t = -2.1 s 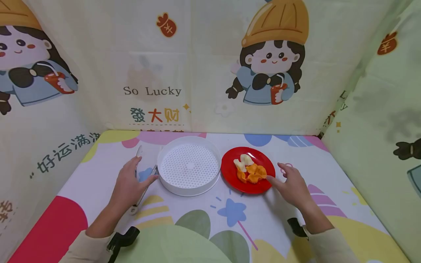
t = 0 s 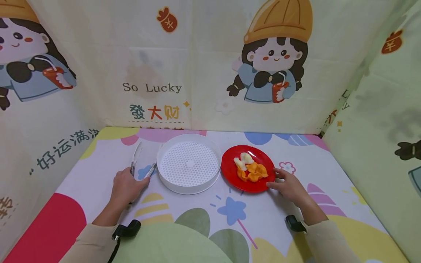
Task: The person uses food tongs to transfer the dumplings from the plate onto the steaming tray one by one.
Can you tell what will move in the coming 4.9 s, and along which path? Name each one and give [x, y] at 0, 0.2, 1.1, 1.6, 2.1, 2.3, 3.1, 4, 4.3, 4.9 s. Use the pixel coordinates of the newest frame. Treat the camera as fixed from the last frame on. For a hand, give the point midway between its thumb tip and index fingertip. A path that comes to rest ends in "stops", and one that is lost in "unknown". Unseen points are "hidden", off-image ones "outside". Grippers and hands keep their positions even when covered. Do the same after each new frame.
metal tongs with white tips: [141, 172] [141, 171] [137, 168] [132, 158] [154, 158] [166, 166] [196, 170] [214, 169] stops
left hand: [137, 177] [137, 176] [132, 175] [125, 165] [148, 164] [162, 169] [192, 173] [208, 172] stops

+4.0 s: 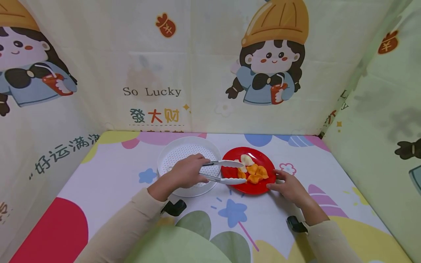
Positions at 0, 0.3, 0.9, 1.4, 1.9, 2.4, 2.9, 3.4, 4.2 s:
metal tongs with white tips: [214, 171] [216, 171] [215, 172] [216, 171] [216, 170] [214, 169] [211, 167] [197, 156] [169, 148]
orange dumpling: [241, 175] [241, 175] [241, 175] [241, 175] [241, 175] [244, 175] [241, 172] [232, 156] [198, 145]
left hand: [209, 174] [211, 174] [210, 175] [211, 174] [211, 174] [209, 173] [205, 170] [191, 160] [162, 151]

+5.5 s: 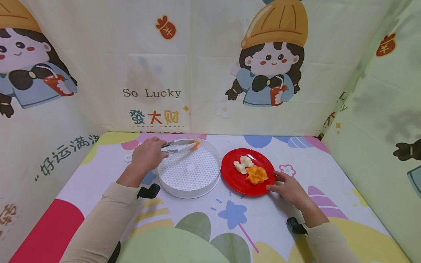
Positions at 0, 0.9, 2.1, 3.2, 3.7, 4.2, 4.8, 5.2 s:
metal tongs with white tips: [171, 148] [173, 146] [214, 168] [224, 175] [226, 175] [226, 177] [224, 176] [218, 169]
orange dumpling: [195, 146] [192, 154] stops
left hand: [164, 151] [167, 149] [207, 172] [221, 179] [222, 179] [223, 180] [221, 179] [214, 173]

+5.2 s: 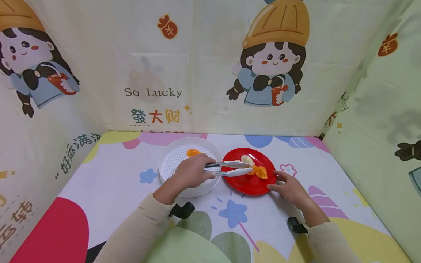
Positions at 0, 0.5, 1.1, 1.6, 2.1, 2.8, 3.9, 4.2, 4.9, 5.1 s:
metal tongs with white tips: [219, 169] [192, 157] [171, 150] [169, 150] [169, 149] [187, 154] [206, 160] [211, 163] [217, 162] [218, 163]
orange dumpling: [253, 171] [226, 154] [201, 144] [196, 143] [193, 145] [190, 145] stops
left hand: [215, 173] [187, 161] [165, 155] [162, 154] [162, 153] [181, 158] [202, 165] [207, 167] [213, 168] [215, 167]

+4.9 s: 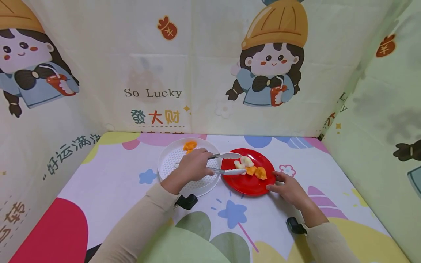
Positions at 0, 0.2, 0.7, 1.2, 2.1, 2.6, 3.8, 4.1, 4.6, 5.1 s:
metal tongs with white tips: [216, 163] [218, 164] [218, 166] [208, 159] [182, 151] [181, 151] [184, 149] [193, 155] [214, 162] [222, 170]
white dumpling: [239, 166] [239, 166] [240, 168] [232, 159] [204, 146] [201, 146] stops
left hand: [212, 168] [214, 168] [214, 170] [202, 163] [174, 154] [174, 156] [179, 154] [190, 159] [208, 168] [218, 175]

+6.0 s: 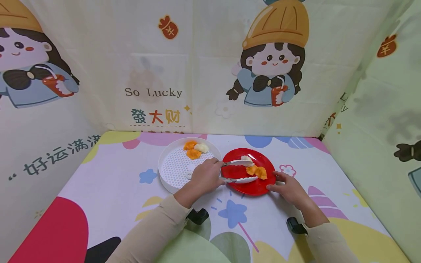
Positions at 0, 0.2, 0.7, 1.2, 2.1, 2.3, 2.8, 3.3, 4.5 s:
metal tongs with white tips: [227, 172] [227, 172] [225, 170] [217, 164] [189, 159] [187, 159] [188, 161] [187, 161] [195, 160]
orange dumpling: [251, 170] [251, 170] [251, 168] [242, 160] [215, 150] [212, 151] [210, 154] stops
left hand: [223, 178] [223, 177] [221, 175] [210, 170] [183, 163] [182, 163] [181, 165] [181, 165] [191, 165]

